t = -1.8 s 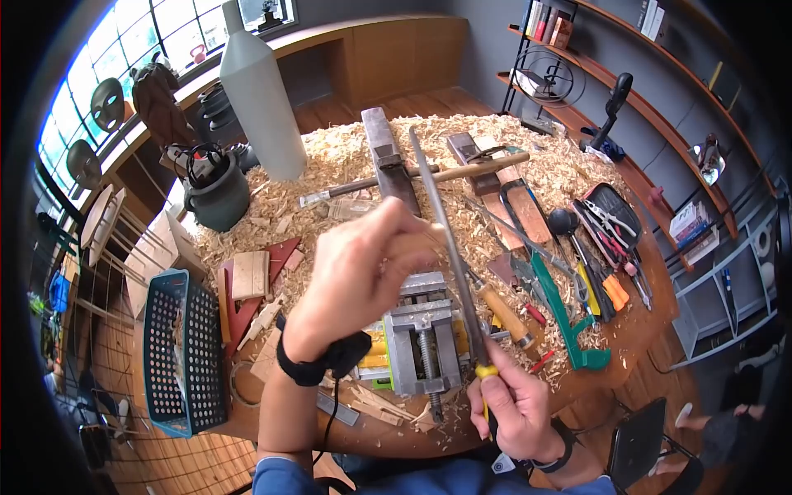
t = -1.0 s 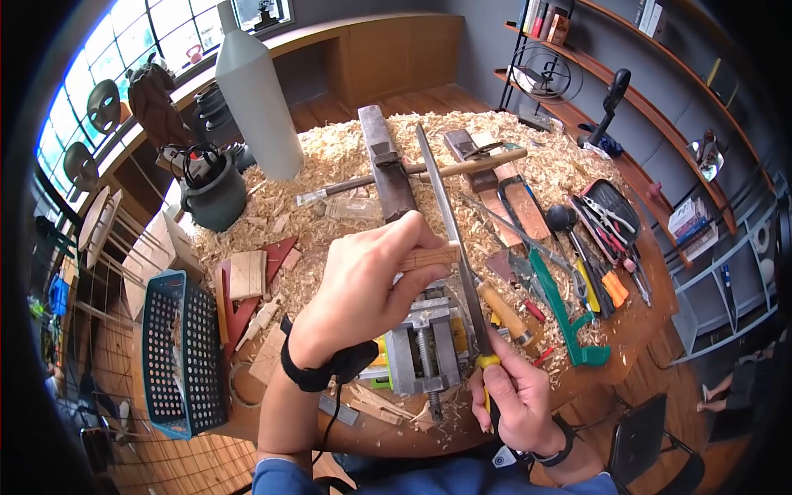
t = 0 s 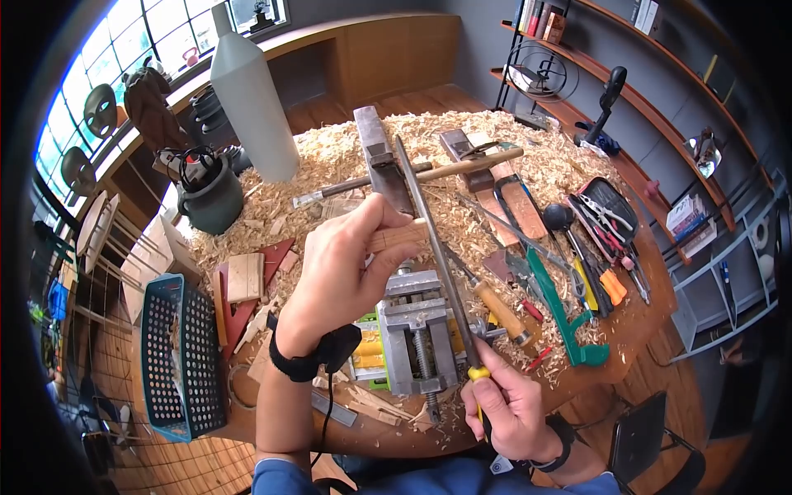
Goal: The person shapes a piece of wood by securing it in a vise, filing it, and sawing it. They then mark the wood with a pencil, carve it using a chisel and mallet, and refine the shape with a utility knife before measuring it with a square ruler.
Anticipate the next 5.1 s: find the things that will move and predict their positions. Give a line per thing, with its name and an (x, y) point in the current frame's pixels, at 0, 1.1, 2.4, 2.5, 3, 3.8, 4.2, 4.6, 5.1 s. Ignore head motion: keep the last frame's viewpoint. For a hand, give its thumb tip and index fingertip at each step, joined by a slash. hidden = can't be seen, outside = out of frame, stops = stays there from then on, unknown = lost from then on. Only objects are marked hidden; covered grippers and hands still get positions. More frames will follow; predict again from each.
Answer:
long metal file with yellow-black handle: (450, 287) (455, 279) (474, 281) (467, 283) (482, 280) (475, 285) (476, 287) (472, 289) (470, 293)
short wooden stick: (398, 235) (411, 246) (424, 242) (416, 232) (421, 240) (285, 210) (301, 207) (298, 195) (294, 180)
left hand: (409, 247)/(395, 230) (422, 260)/(409, 243) (414, 261)/(421, 226) (415, 250)/(420, 229) (410, 256)/(400, 240) (302, 211)/(308, 187) (322, 211)/(322, 197) (313, 209)/(320, 195) (279, 208)/(293, 176)
right hand: (479, 380)/(472, 331) (479, 379)/(472, 330) (494, 371)/(485, 329) (488, 379)/(479, 337) (496, 371)/(495, 330) (496, 380)/(496, 336) (495, 384)/(495, 339) stops

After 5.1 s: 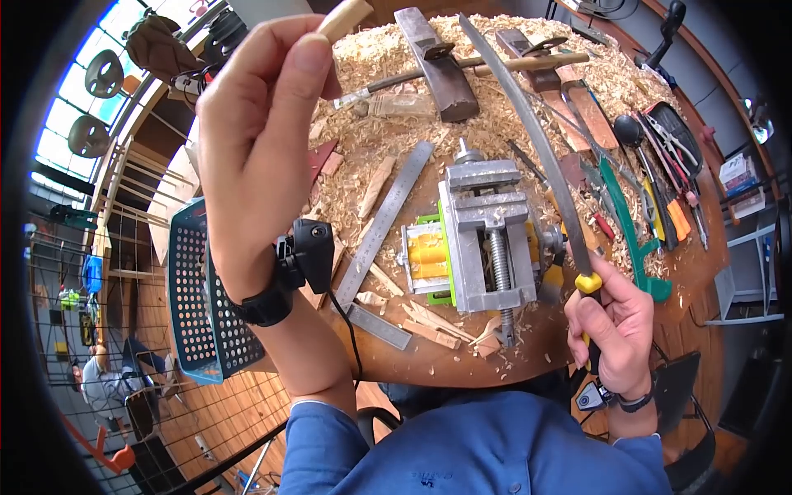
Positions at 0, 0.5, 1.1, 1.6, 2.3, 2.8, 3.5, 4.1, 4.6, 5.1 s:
long metal file with yellow-black handle: (558, 188) (518, 185) (518, 186) (566, 195) (572, 205) (568, 198) (574, 195) (578, 204) stops
short wooden stick: (340, 22) (406, 74) (404, 86) (346, 141) (346, 159) (347, 171) stops
tapered carved wooden piece: (376, 186) (376, 186) (376, 186) (376, 186) (366, 180) (424, 208) (463, 243) (519, 235) (525, 226) (555, 210)
left hand: (319, 49)/(338, 26) (414, 86)/(406, 60) (419, 94)/(400, 69) (353, 153)/(341, 138) (365, 194)/(356, 188) (389, 220)/(403, 217) (432, 259)/(448, 257) (431, 226)/(407, 266) (397, 208)/(410, 198) (439, 231)/(451, 193)
right hand: (580, 301)/(576, 247) (573, 313)/(561, 247) (571, 315)/(561, 248) (598, 305)/(590, 252) (609, 297)/(602, 251) (610, 266)/(621, 231) (616, 250)/(622, 226) (578, 267)/(587, 240) (580, 253)/(583, 222) (595, 243)/(596, 217)

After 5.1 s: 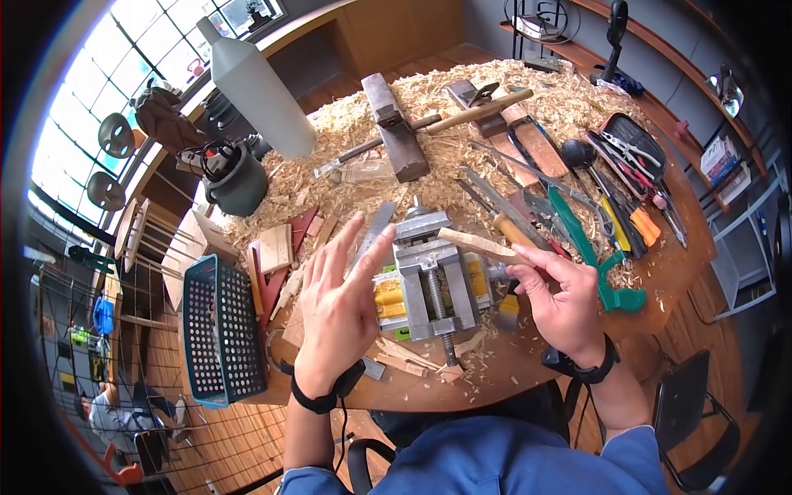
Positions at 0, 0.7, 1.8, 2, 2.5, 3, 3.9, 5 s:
tapered carved wooden piece: (483, 246) (451, 270) (459, 297) (473, 306) (430, 292) (412, 284) (390, 292) (433, 273)
left hand: (379, 276)/(381, 246) (387, 276)/(363, 223) (413, 310)/(416, 286) (405, 319)/(396, 297) (376, 313)/(362, 290) (360, 305)/(350, 283) (353, 315)/(341, 295) (393, 286)/(389, 288)
right hand: (519, 268)/(516, 246) (490, 285)/(485, 263) (485, 307)/(467, 294) (480, 312)/(465, 295) (508, 289)/(508, 284) (594, 267)/(588, 253) (620, 238)/(627, 234) (483, 279)/(478, 255)

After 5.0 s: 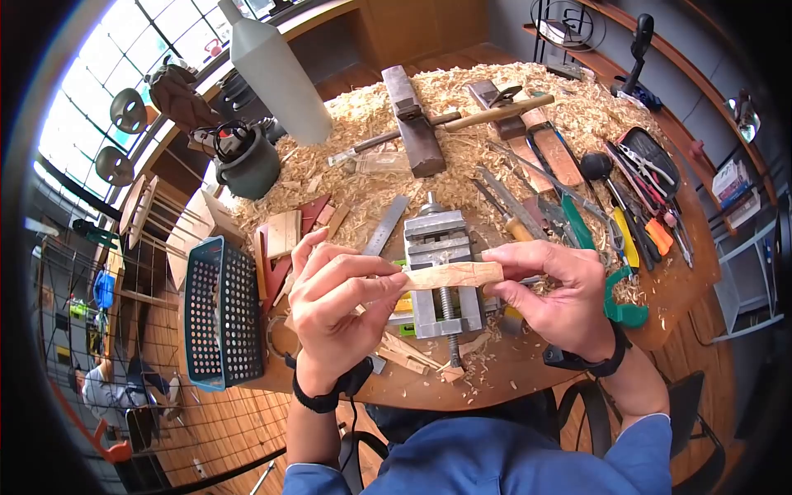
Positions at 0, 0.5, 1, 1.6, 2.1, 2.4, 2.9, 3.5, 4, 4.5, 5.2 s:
tapered carved wooden piece: (450, 276) (454, 272) (451, 220) (455, 233) (453, 232) (479, 204) (310, 276) (263, 233) (245, 226) (230, 207) (277, 205)
left hand: (404, 284)/(401, 285) (406, 276)/(400, 289) (400, 231)/(419, 214) (427, 239)/(440, 217) (457, 244)/(470, 224) (452, 212)/(450, 189) (295, 280)/(292, 277) (248, 244)/(246, 236) (229, 238)/(229, 229) (212, 227)/(213, 215) (251, 229)/(256, 213)
right hand: (495, 283)/(493, 260) (496, 279)/(497, 258) (492, 214)/(486, 210) (497, 226)/(488, 221) (495, 225)/(489, 221) (501, 208)/(497, 186) (526, 316)/(523, 297) (520, 330)/(513, 308) (519, 329)/(511, 309) (519, 330)/(513, 310) (523, 335)/(519, 312)

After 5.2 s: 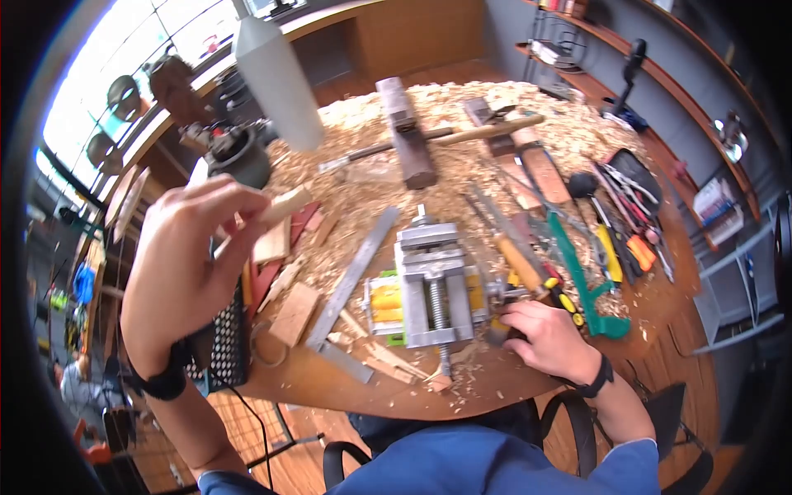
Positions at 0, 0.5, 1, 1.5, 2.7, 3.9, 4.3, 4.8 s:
tapered carved wooden piece: (282, 205) (460, 260) (447, 249) (446, 243) (444, 246) (444, 244) (437, 244) (437, 245)
left hand: (254, 228)/(260, 213) (439, 271)/(452, 254) (419, 256)/(433, 241) (410, 250)/(420, 240) (463, 252)/(469, 245) (455, 251)/(465, 242) (453, 249)/(463, 240) (469, 248)/(471, 239)
right hand: (510, 345)/(507, 323) (484, 284)/(481, 248) (490, 246)/(489, 237) (483, 240)/(477, 233) (498, 270)/(501, 269) (434, 409)/(444, 408) (448, 402)/(458, 401) (469, 372)/(478, 367)

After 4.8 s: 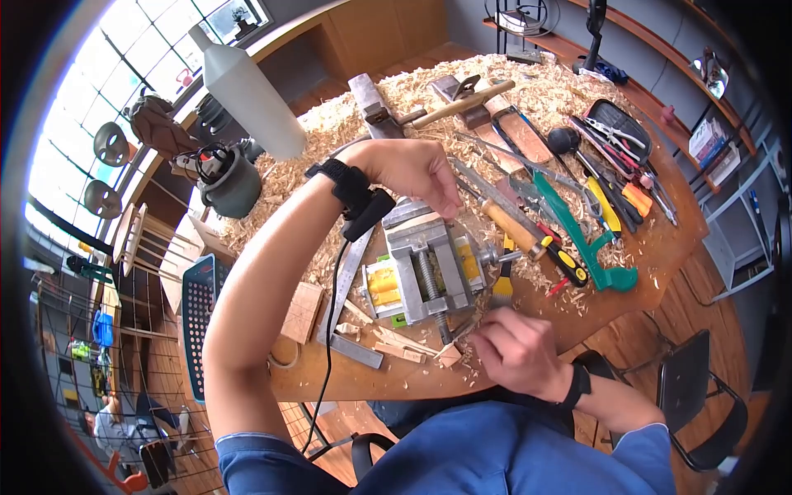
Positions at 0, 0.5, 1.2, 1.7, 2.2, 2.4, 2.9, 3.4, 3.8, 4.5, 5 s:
metal vise with green-yellow base: (426, 262) (426, 262) (440, 271) (435, 268) (439, 268) (439, 268) (432, 270) stops
left hand: (450, 217)/(453, 209) (453, 219)/(452, 209) (426, 238)/(449, 212) (398, 273)/(408, 211) (425, 267)/(409, 206) (426, 268)/(410, 208) (412, 265)/(382, 217) (413, 268)/(386, 223) (416, 269)/(385, 222) (371, 264)/(357, 235) (308, 265)/(328, 238)
right hand: (472, 341)/(481, 334) (450, 364)/(461, 356) (463, 321)/(470, 317) (446, 340)/(458, 332) (449, 346)/(460, 337) (469, 329)/(475, 323) (484, 341)/(472, 327) (487, 329)/(475, 326) (489, 332)/(482, 324) (569, 283)/(574, 275) (592, 215)/(596, 211)

